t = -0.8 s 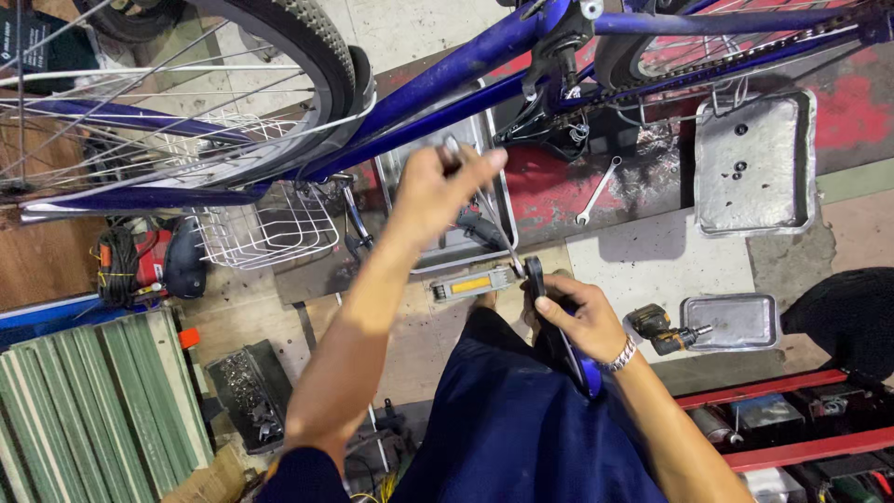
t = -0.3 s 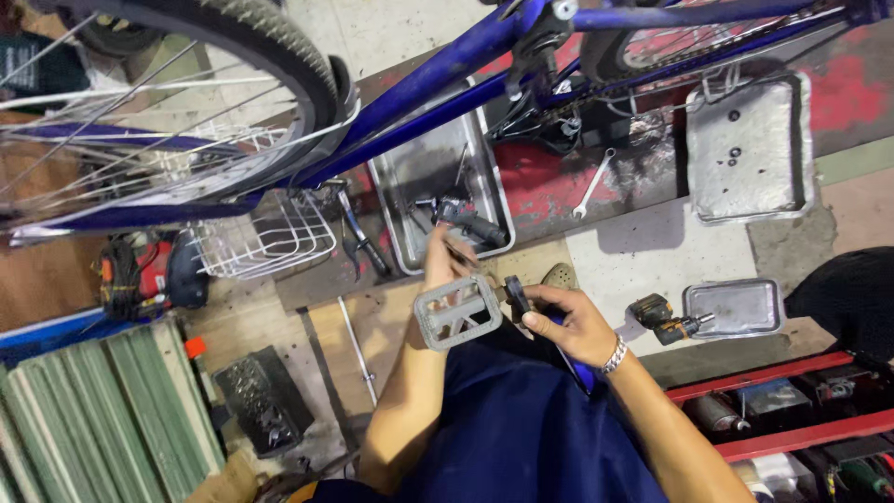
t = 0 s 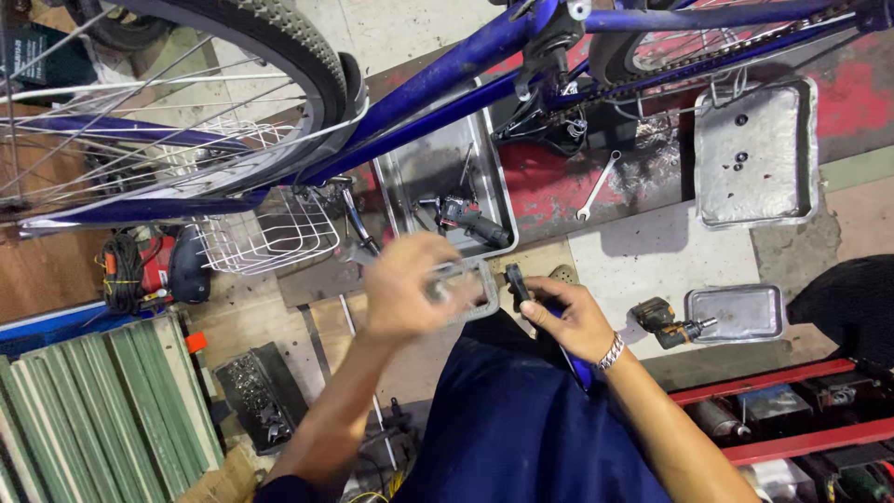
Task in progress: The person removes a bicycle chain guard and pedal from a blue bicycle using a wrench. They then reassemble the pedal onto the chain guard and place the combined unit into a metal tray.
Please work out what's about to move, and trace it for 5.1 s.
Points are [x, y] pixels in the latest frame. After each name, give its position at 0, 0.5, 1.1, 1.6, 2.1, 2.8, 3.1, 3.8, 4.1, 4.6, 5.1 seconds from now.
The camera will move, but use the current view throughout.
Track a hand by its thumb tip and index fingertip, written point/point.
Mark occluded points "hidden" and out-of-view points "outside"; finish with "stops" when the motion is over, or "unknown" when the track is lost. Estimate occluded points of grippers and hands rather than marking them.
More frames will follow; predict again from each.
grey bicycle pedal: [462, 292] [456, 305] [449, 318] [441, 326] [447, 317] [422, 302] [435, 276] [449, 182] [453, 152] stops
silver wrench: [455, 266] [412, 280] [473, 275] hidden hidden [415, 328] hidden hidden hidden hidden hidden
blue and white chain guard: [576, 363] [574, 359] [567, 364] [565, 357] [566, 355] [552, 341] [552, 314] [572, 277] [609, 301] [652, 363] [596, 367]
black crank arm with chainring: [522, 293] [522, 282] [511, 299] [506, 308] [512, 297] [498, 299] [532, 277] [593, 282] [655, 279] [664, 296] [610, 335]
left hand: [464, 275]/[448, 258] [500, 283]/[498, 253] [489, 302]/[484, 285] [487, 299]/[495, 298] [492, 294]/[489, 288] [480, 300]/[476, 304] [461, 245]/[457, 252] [462, 180]/[456, 175] [524, 313]/[541, 269] [524, 375]/[526, 342] [487, 392]/[493, 367]
right hand: [523, 307]/[517, 285] [519, 298]/[517, 275] [513, 312]/[509, 292] [511, 324]/[505, 301] [516, 310]/[509, 293] [507, 309]/[501, 293] [531, 284]/[523, 279] [613, 270]/[595, 266] [707, 257]/[666, 244] [715, 260]/[677, 250] [642, 293]/[594, 304]

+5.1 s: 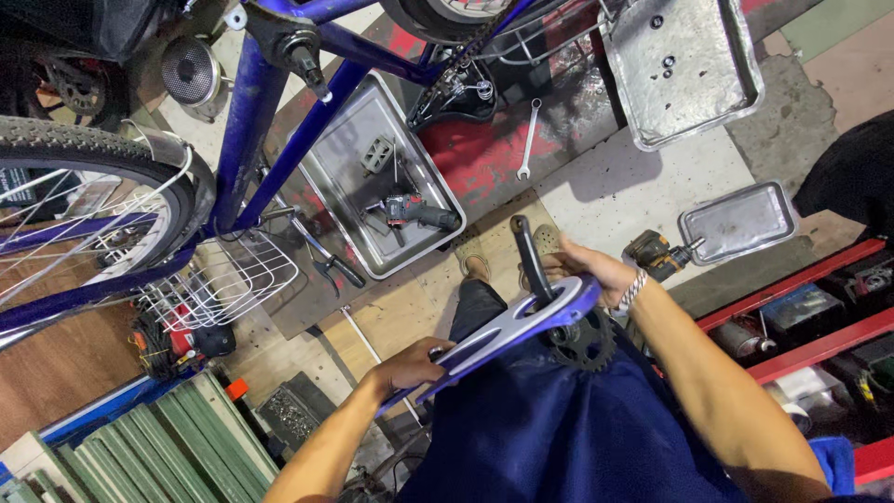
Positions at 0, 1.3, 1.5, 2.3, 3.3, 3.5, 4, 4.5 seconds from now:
silver wrench: hidden hidden hidden hidden [423, 249] [433, 219] [389, 188] [390, 185]
blue and white chain guard: [503, 335] [358, 201] [359, 191] [352, 185] [338, 190] stops
black crank arm with chainring: [545, 293] [485, 258] [486, 264] [428, 238] [362, 192] stops
left hand: [448, 379]/[456, 352] [378, 204]/[352, 230] [377, 196]/[358, 222] [392, 207]/[388, 223] [423, 195]/[443, 206] [442, 197]/[451, 207] [401, 187]/[408, 190] [394, 178]/[404, 186]
right hand: [562, 244]/[528, 266] [477, 241]/[486, 246] [485, 247]/[492, 258] [409, 217]/[421, 228] [415, 250]/[413, 260] [412, 231]/[412, 244] [460, 265]/[462, 266] [460, 262]/[460, 265]

